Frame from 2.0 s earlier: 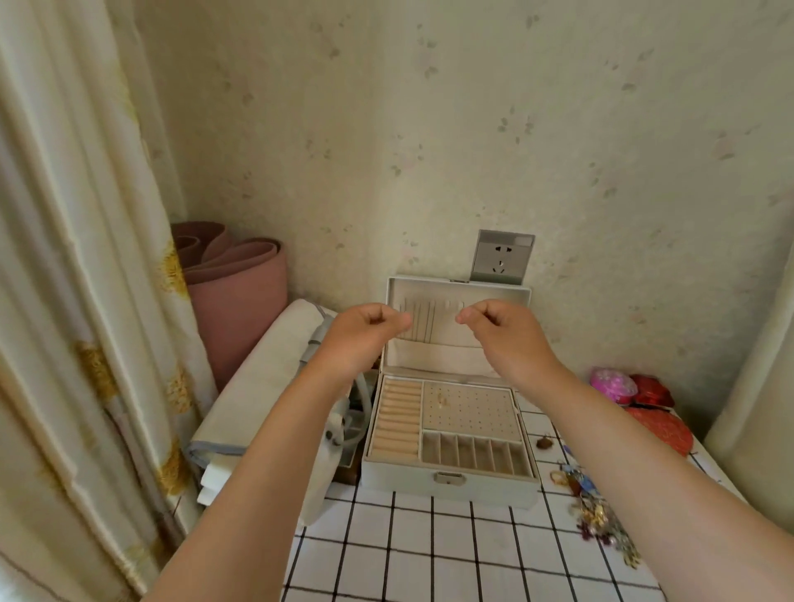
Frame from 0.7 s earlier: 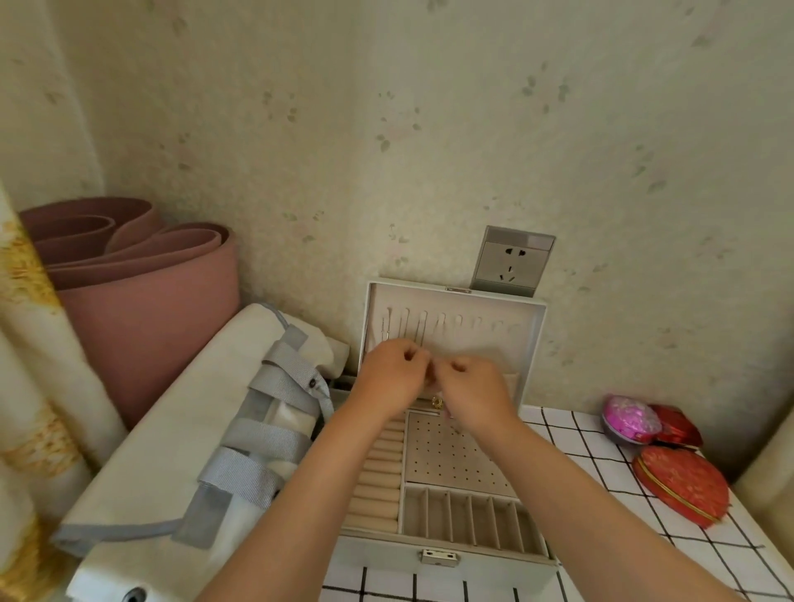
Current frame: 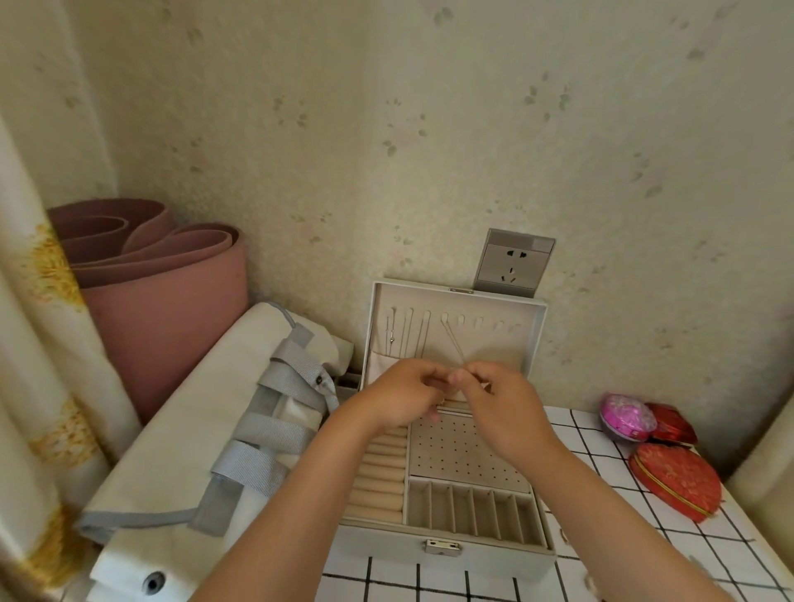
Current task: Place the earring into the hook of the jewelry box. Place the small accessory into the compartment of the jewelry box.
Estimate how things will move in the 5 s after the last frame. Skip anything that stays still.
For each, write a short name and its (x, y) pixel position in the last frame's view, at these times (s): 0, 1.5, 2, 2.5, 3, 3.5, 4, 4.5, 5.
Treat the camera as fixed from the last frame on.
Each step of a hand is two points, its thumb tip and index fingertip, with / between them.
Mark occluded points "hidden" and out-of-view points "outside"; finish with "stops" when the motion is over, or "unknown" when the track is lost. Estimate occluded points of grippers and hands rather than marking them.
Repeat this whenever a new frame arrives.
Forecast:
thin gold pendant necklace: (455, 348) (445, 343) stops
round reddish-brown earring: (552, 488) (552, 488) (552, 488) (552, 488) hidden hidden hidden (534, 473) (433, 461)
left hand: (453, 386)/(466, 380) (413, 380)/(424, 363) (426, 376)/(422, 365) (537, 435)/(543, 410) (564, 481)/(570, 468) (568, 475)/(589, 464) (589, 475)/(589, 475) (519, 486)/(513, 472) (411, 487)/(423, 473)
right hand: (457, 368)/(449, 388) (446, 324)/(444, 343) (442, 384)/(435, 384) (559, 432)/(545, 418) (626, 533)/(608, 522) (591, 540)/(590, 531) (605, 537)/(591, 529) (563, 476)/(542, 467) (440, 471)/(432, 454)

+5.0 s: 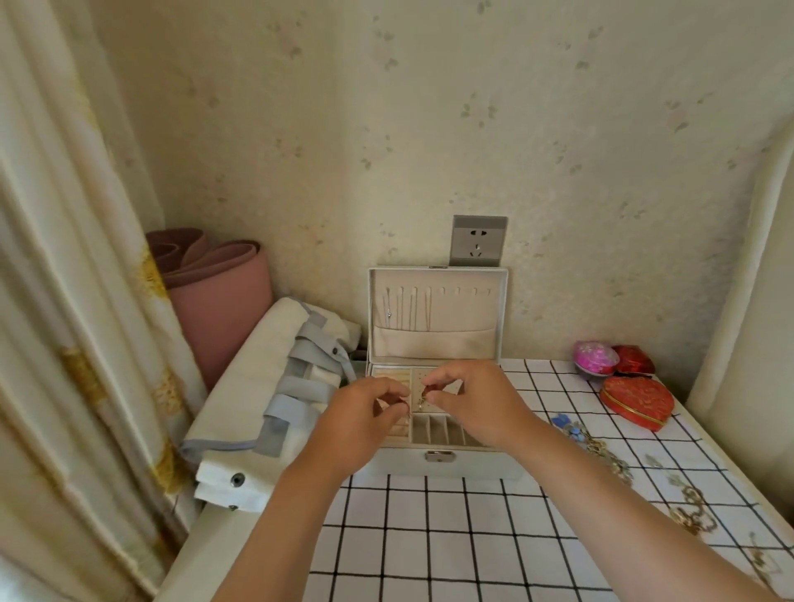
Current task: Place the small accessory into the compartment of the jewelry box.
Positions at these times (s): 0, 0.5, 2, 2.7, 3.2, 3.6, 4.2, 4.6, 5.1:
round reddish-brown earring: (426, 395) (422, 415) (423, 422) (420, 430) stops
blue flower earring: (561, 422) (561, 422) (561, 422) (561, 422) (561, 422) (567, 427) (564, 423) (545, 393) (495, 398)
blue flower earring: (577, 433) (577, 433) (577, 433) (577, 433) (577, 433) (577, 433) (577, 433) (570, 433) (532, 401)
left hand: (406, 406)/(413, 394) (417, 426)/(426, 417) (428, 426)/(424, 425) (565, 423)/(565, 411) (563, 434)/(554, 434) (565, 435)/(569, 437) (567, 408)/(569, 408) (558, 392)/(562, 385) (489, 385)/(508, 393)
right hand: (427, 394)/(420, 382) (420, 413)/(413, 408) (430, 416)/(419, 419) (590, 427)/(576, 416) (576, 431)/(568, 422) (584, 430)/(577, 430) (594, 425)/(576, 418) (574, 423)/(564, 421) (535, 390)/(527, 388)

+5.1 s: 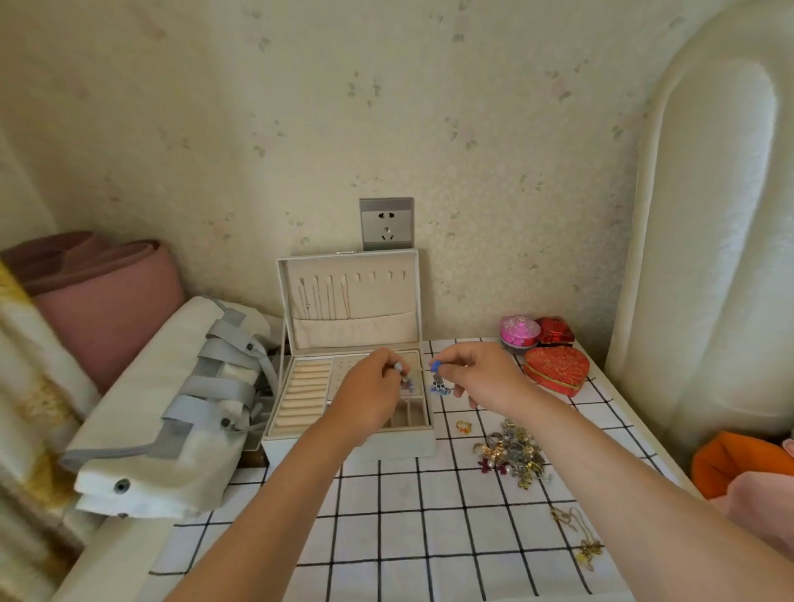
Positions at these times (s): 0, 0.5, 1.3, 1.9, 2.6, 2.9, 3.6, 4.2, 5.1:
blue flower earring: (403, 379) (332, 386) (317, 375) (324, 388) (312, 385) (316, 391) (334, 421) (330, 422) (339, 423)
blue flower earring: (438, 377) (369, 375) (339, 387) (338, 379) (331, 388) (335, 388) (356, 418) (351, 419) (376, 379)
left hand: (390, 366)/(408, 372) (330, 386)/(334, 380) (331, 374)/(332, 368) (326, 393)/(327, 391) (327, 386)/(325, 383) (327, 389)/(325, 387) (332, 419)/(342, 417) (328, 415)/(339, 413) (339, 407)/(353, 411)
right hand: (440, 366)/(432, 365) (372, 365)/(364, 364) (342, 380)/(337, 377) (335, 384)/(334, 383) (332, 382)/(324, 382) (331, 398)/(326, 400) (353, 413)/(337, 416) (350, 412)/(337, 417) (380, 369)/(383, 373)

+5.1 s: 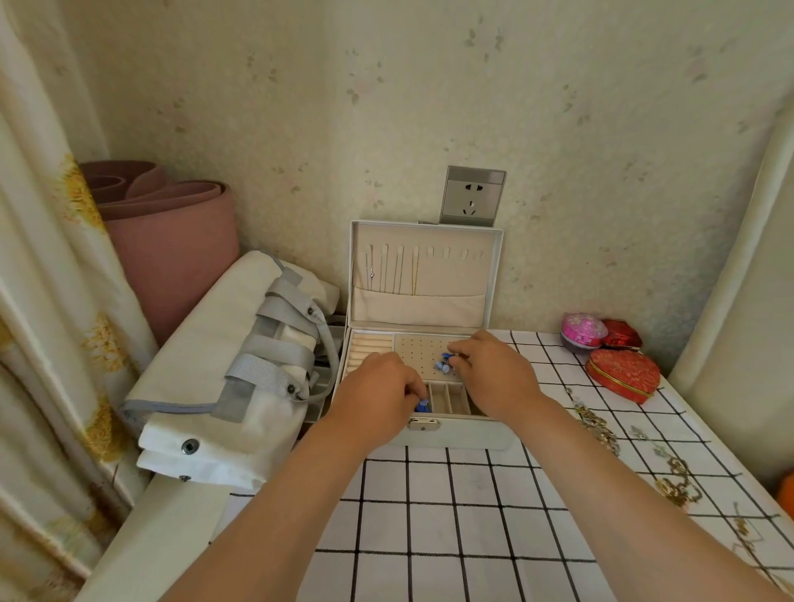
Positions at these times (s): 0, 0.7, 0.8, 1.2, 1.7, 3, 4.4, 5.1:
blue flower earring: (445, 362) (425, 344) (423, 347) (418, 347) (419, 365) (426, 400) (422, 392) (422, 392)
large ornate gold ring: hidden hidden hidden hidden hidden hidden (580, 442) (573, 417)
left hand: (416, 388)/(430, 393) (421, 344)/(429, 332) (420, 347)/(431, 335) (419, 354)/(420, 351) (411, 354)/(416, 342) (422, 391)/(425, 385) (572, 444)/(590, 429) (586, 426)/(601, 410)
right hand: (456, 352)/(453, 357) (432, 334)/(420, 347) (432, 332)/(418, 340) (426, 337)/(415, 339) (424, 364)/(414, 348) (431, 393)/(416, 397) (584, 442)/(576, 440) (574, 400)/(567, 411)

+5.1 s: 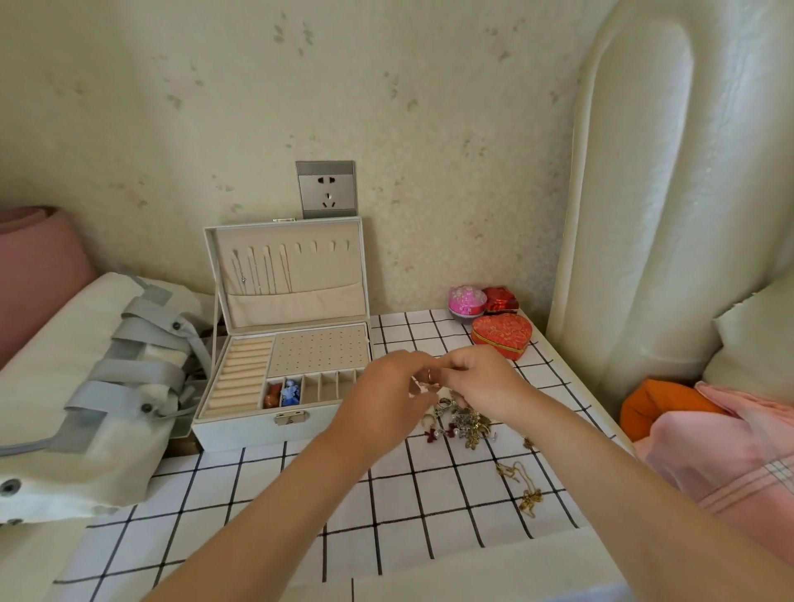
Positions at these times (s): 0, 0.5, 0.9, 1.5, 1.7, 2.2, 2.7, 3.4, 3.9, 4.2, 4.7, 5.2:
large ornate gold ring: (426, 384) (372, 365) (360, 368) (257, 342) (230, 354) (207, 361) (221, 384) (224, 391) stops
small gold ring: hidden hidden hidden (281, 352) (274, 358) hidden hidden hidden hidden (267, 365) (252, 362) (204, 357)
left hand: (434, 390)/(445, 372) (372, 366)/(374, 365) (358, 366)/(361, 364) (253, 341)/(253, 338) (227, 349)/(225, 347) (206, 359)/(204, 360) (218, 386)/(223, 374) (215, 390)/(223, 384) (216, 388)/(236, 381) (218, 387)/(232, 377) (214, 375)/(224, 353) (212, 356)/(208, 350)
right hand: (428, 367)/(425, 379) (408, 385)/(405, 371) (408, 387)/(413, 399) (285, 352)/(283, 351) (283, 356)/(286, 363) (211, 378)/(198, 349) (228, 384)/(230, 392) (235, 391)/(235, 400) (238, 382)/(236, 390) (282, 359)/(268, 349) (260, 358)/(257, 365) (214, 359)/(212, 348)

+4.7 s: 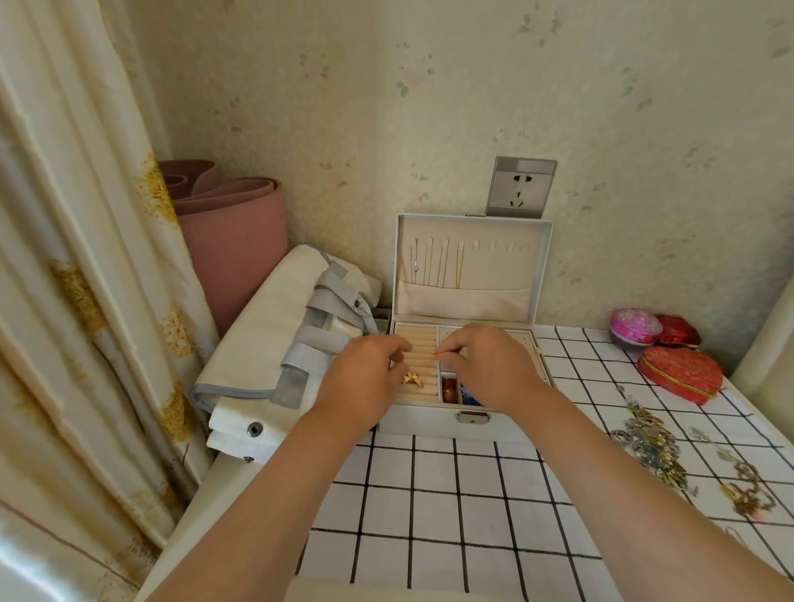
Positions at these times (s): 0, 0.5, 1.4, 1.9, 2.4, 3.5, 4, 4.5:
small gold ring: (438, 354) (409, 342) (413, 360) (412, 365) hidden (413, 364) stops
thin silver ring: (606, 452) (606, 452) (606, 452) (606, 452) hidden (630, 437) (630, 429) (561, 365)
left hand: (405, 360)/(412, 340) (411, 342)/(409, 335) (406, 370)/(409, 362) (417, 373)/(415, 363) (461, 358)/(457, 333) (612, 434)/(603, 428) (619, 408)/(616, 404) (532, 353)/(534, 351)
right hand: (442, 351)/(437, 357) (412, 346)/(408, 334) (426, 357)/(412, 365) (428, 364)/(408, 364) (480, 344)/(461, 334) (625, 433)/(605, 421) (622, 432)/(621, 425) (544, 362)/(549, 360)

